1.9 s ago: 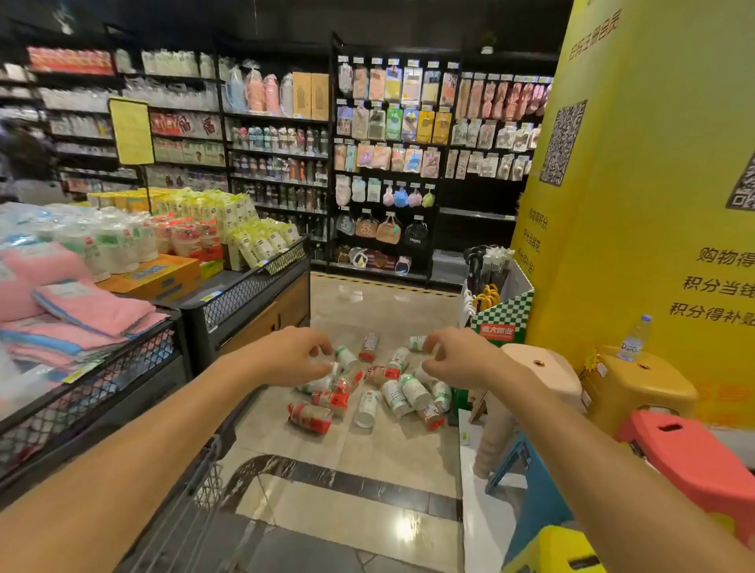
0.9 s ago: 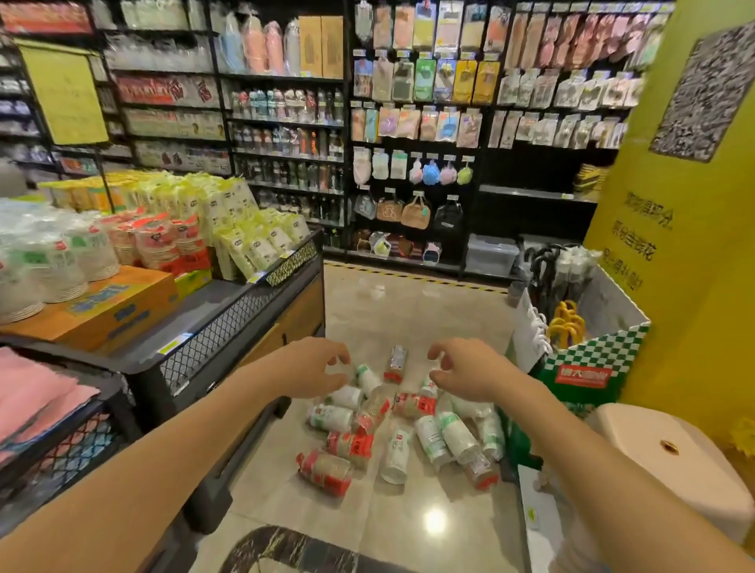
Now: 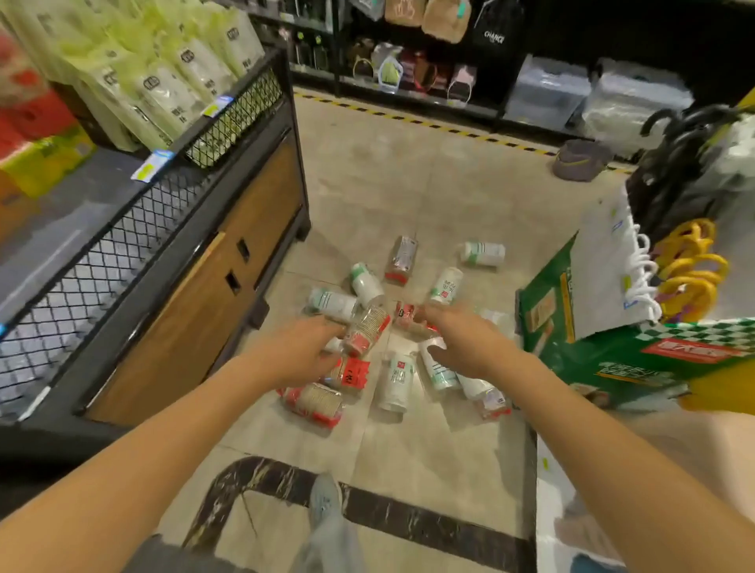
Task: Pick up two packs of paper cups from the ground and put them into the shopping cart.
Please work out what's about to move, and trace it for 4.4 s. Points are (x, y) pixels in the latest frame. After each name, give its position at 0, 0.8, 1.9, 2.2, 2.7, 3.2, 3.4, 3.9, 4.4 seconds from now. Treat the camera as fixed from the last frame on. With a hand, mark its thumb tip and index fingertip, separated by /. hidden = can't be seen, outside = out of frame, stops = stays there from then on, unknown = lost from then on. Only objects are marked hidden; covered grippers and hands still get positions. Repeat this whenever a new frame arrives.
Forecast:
red pack of brown paper cups: (314, 403) (314, 403) (294, 357) (213, 267) (30, 118) outside hidden hidden hidden
white and green pack of paper cups: (396, 382) (396, 382) (358, 338) (317, 226) (207, 49) outside hidden hidden hidden
left hand: (339, 355)/(347, 332) (321, 423)/(342, 394) (309, 370)/(282, 344) (239, 262)/(198, 239) (15, 32)/outside unknown
right hand: (433, 346)/(417, 315) (405, 393)/(383, 388) (356, 355)/(366, 315) (301, 239)/(322, 188) (167, 26)/outside outside unknown

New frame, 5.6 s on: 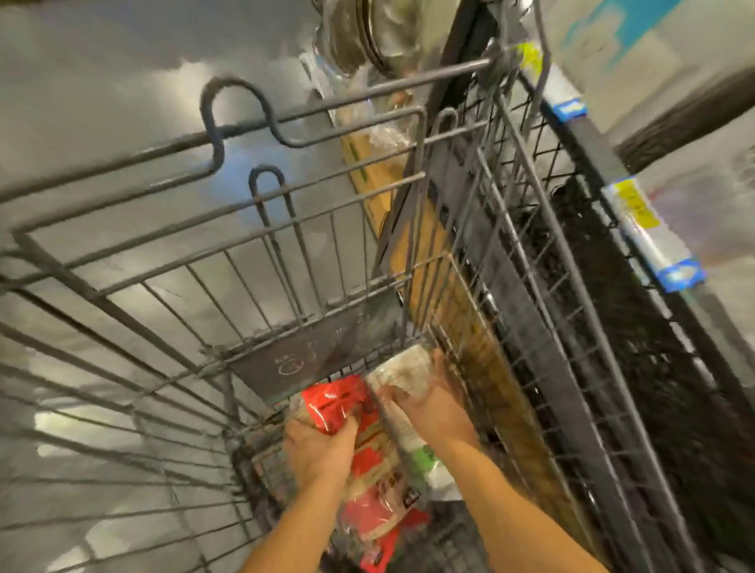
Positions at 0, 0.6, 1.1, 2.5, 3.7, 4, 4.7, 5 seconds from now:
red pack of brown paper cups: (360, 461) hidden hidden hidden hidden hidden hidden (338, 455)

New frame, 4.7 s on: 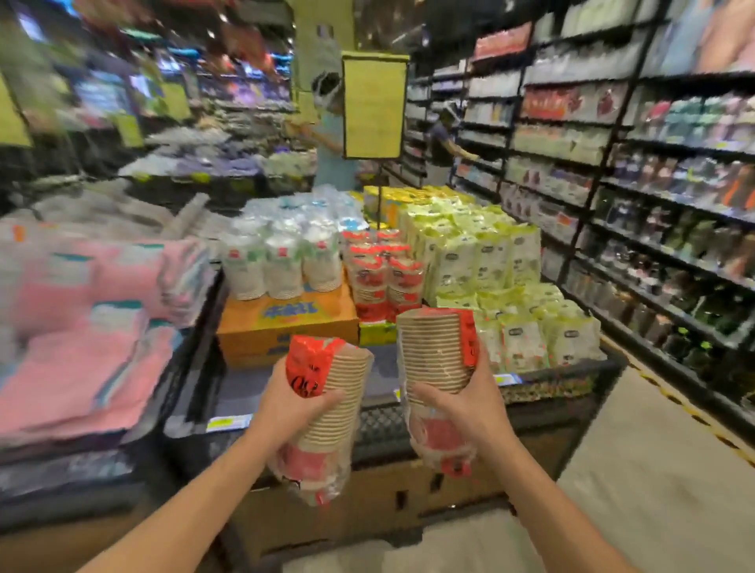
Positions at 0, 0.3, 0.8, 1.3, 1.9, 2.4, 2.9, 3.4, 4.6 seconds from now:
red pack of brown paper cups: (321, 416) (86, 483) outside outside outside outside outside hidden hidden
red pack of brown paper cups: (438, 388) (247, 398) outside outside outside outside outside outside hidden
left hand: (349, 397)/(312, 359) (119, 434)/(69, 420) outside outside outside outside outside outside outside
right hand: (414, 388)/(463, 331) (214, 408)/(258, 322) outside outside outside outside outside outside outside

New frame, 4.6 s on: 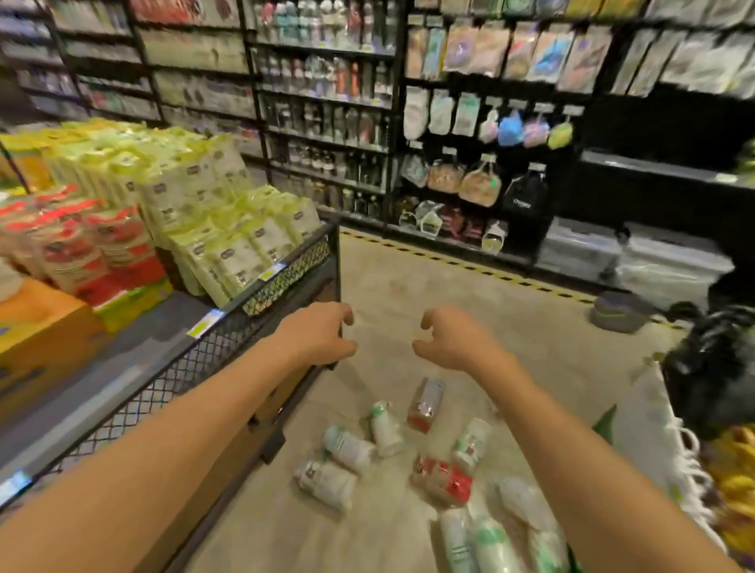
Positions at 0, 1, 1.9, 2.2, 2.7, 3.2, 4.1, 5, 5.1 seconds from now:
white and green pack of paper cups: (327, 483) (327, 483) (327, 483) (329, 483) (313, 442) (294, 320) outside hidden hidden
white and green pack of paper cups: (349, 449) (349, 449) (339, 443) (342, 446) (349, 411) (345, 305) outside hidden hidden
left hand: (359, 343)/(353, 319) (321, 430)/(325, 423) (323, 460)/(303, 485) (325, 457)/(310, 480) (316, 420)/(294, 430) (301, 300)/(268, 313) outside unknown
right hand: (412, 341)/(422, 324) (347, 418)/(356, 410) (334, 446)/(345, 424) (332, 451)/(345, 428) (336, 412)/(355, 391) (328, 295)/(351, 281) outside unknown

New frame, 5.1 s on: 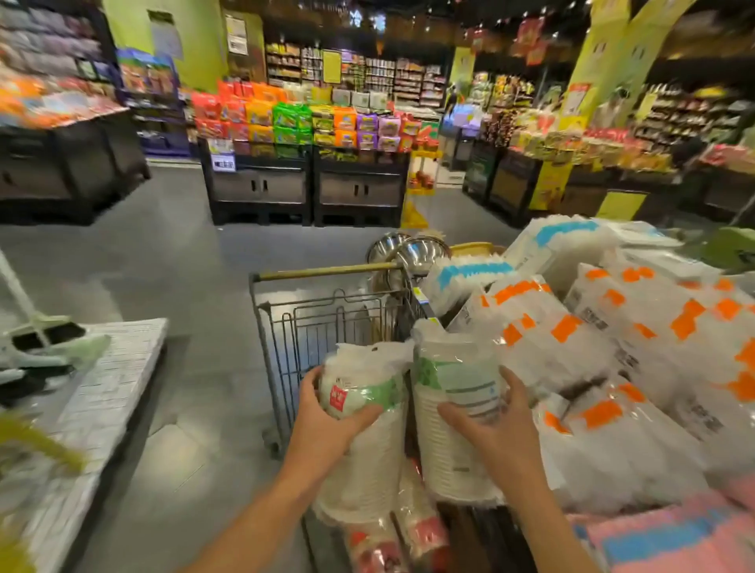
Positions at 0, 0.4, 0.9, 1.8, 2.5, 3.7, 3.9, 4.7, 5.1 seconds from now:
white and green pack of paper cups: (362, 431) (333, 364) (336, 400) (354, 389) hidden hidden hidden hidden hidden
white and green pack of paper cups: (458, 413) (422, 372) (379, 414) (390, 398) hidden hidden hidden hidden hidden
left hand: (384, 411)/(330, 365) (338, 354)/(292, 336) (340, 382)/(307, 399) (361, 389)/(346, 382) (523, 401)/(536, 375) unknown
right hand: (441, 415)/(490, 368) (411, 350)/(444, 318) (357, 384)/(385, 367) (390, 376)/(408, 365) (570, 422)/(592, 414) unknown

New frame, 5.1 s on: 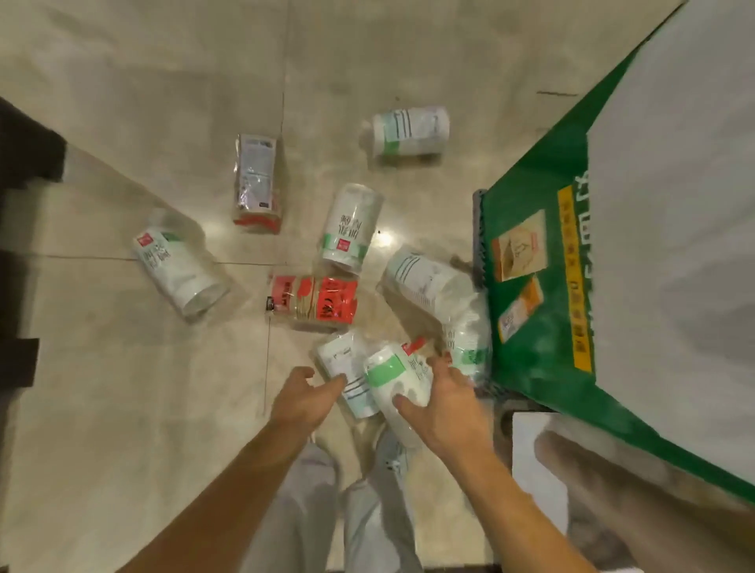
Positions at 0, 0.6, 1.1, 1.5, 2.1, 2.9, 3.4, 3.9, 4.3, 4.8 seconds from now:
white and green pack of paper cups: (350, 373) (348, 374) (332, 374) outside hidden hidden hidden hidden hidden hidden
white pack of paper cups with wide green band: (398, 388) (390, 377) (386, 341) outside hidden hidden hidden hidden hidden hidden
left hand: (348, 375)/(316, 372) (357, 334)/(345, 347) (338, 328)/(305, 335) outside unknown
right hand: (391, 396)/(428, 361) (371, 375)/(410, 336) (360, 342)/(413, 289) outside unknown

